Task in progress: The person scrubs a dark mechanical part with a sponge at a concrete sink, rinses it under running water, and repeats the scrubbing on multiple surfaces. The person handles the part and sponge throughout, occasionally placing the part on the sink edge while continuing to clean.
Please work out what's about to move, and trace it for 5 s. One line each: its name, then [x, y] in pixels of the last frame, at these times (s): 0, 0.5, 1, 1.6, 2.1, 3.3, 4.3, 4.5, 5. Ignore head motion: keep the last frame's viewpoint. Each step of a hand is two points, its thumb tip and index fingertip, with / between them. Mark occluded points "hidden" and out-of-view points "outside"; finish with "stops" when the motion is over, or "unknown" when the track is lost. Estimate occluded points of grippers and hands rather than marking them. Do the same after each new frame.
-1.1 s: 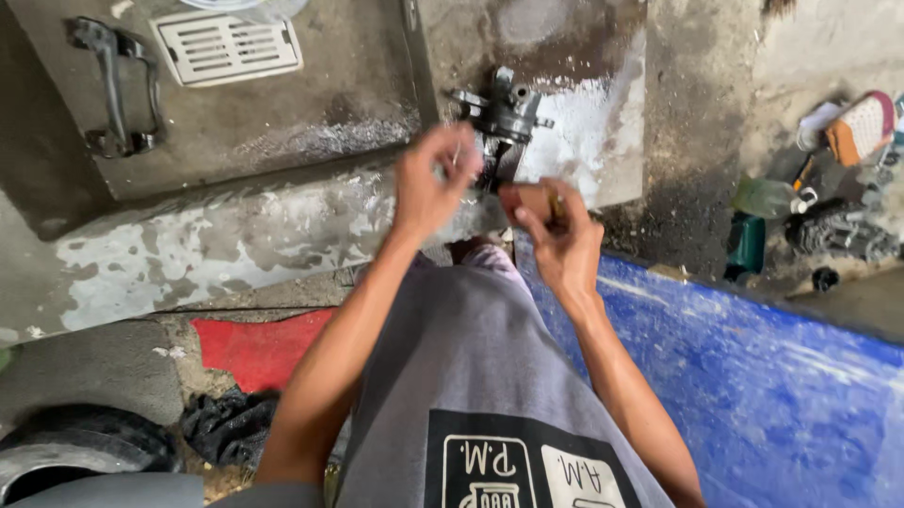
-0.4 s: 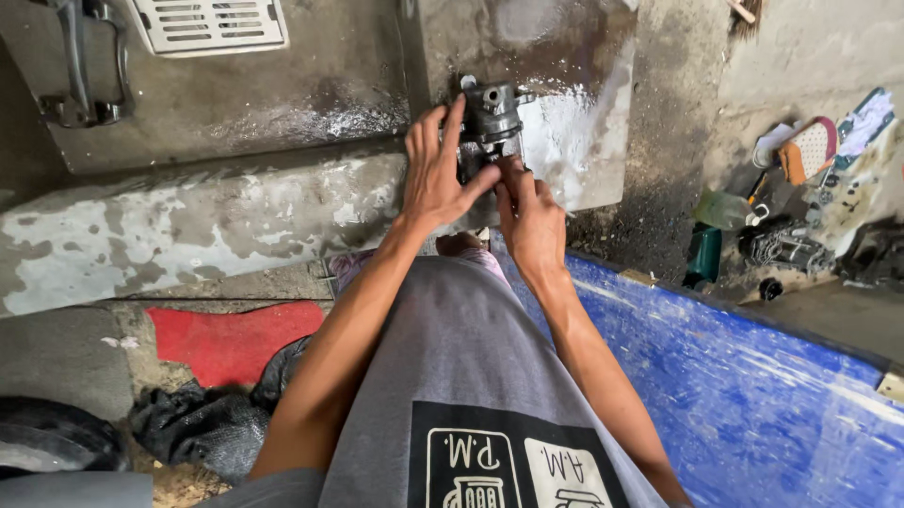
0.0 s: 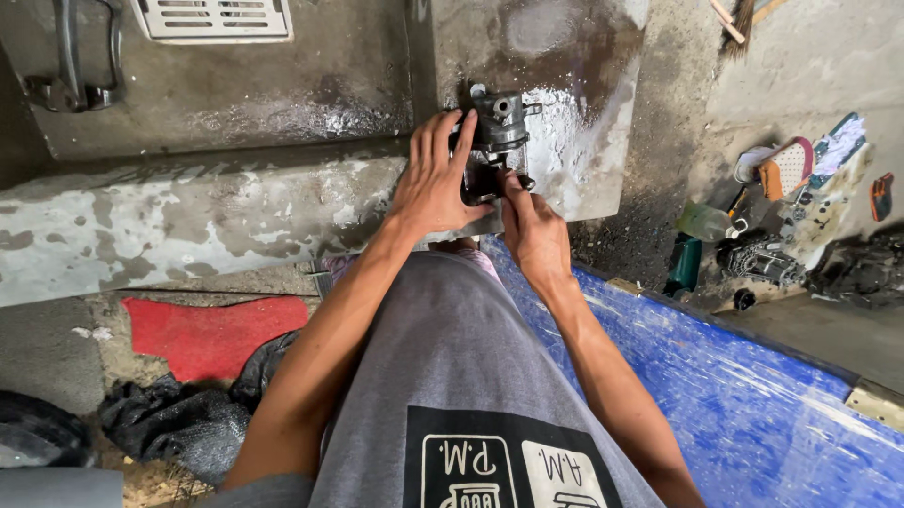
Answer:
dark metal brake caliper: [494, 138] [495, 140] [493, 139] [490, 131] [481, 116] [483, 99] [485, 116] [474, 128] [436, 152]
small brown scrubbing sponge: [510, 179] [509, 179] [505, 176] [506, 158] hidden hidden hidden hidden hidden
left hand: [488, 209]/[468, 109] [487, 209]/[472, 111] [485, 208]/[471, 109] [477, 196]/[475, 96] [481, 193]/[428, 107] [447, 86]/[453, 65] [455, 88]/[467, 70] [445, 100]/[457, 84] [409, 122]/[395, 92]
right hand: [505, 197]/[510, 171] [509, 193]/[514, 167] [508, 189]/[508, 166] [512, 171]/[507, 150] [481, 152]/[467, 133] unknown

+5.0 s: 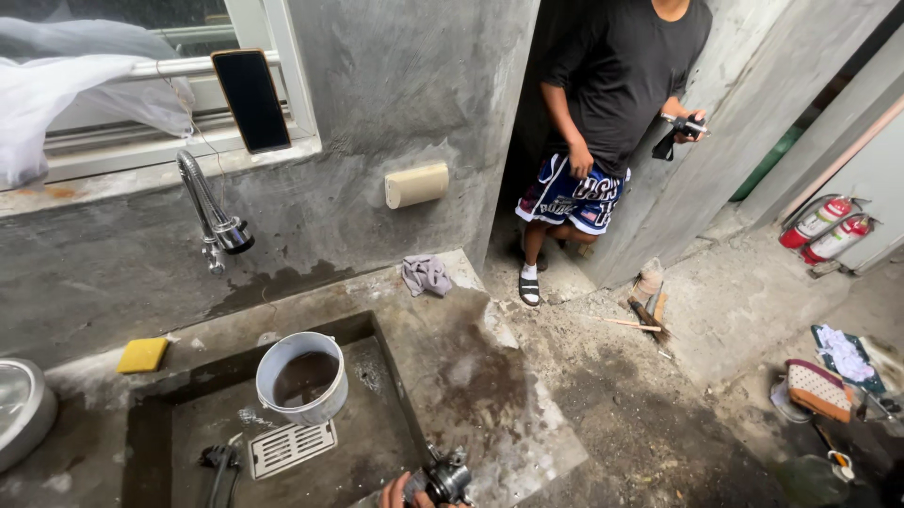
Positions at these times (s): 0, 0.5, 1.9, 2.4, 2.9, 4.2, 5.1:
dark metal brake caliper: [442, 481] [436, 477] [382, 500] outside outside outside outside
left hand: [418, 469]/[405, 453] outside/[399, 457] [355, 489]/[346, 464] outside/[345, 485] outside/[328, 480] outside outside
right hand: [431, 500]/[426, 478] outside/[406, 476] unknown

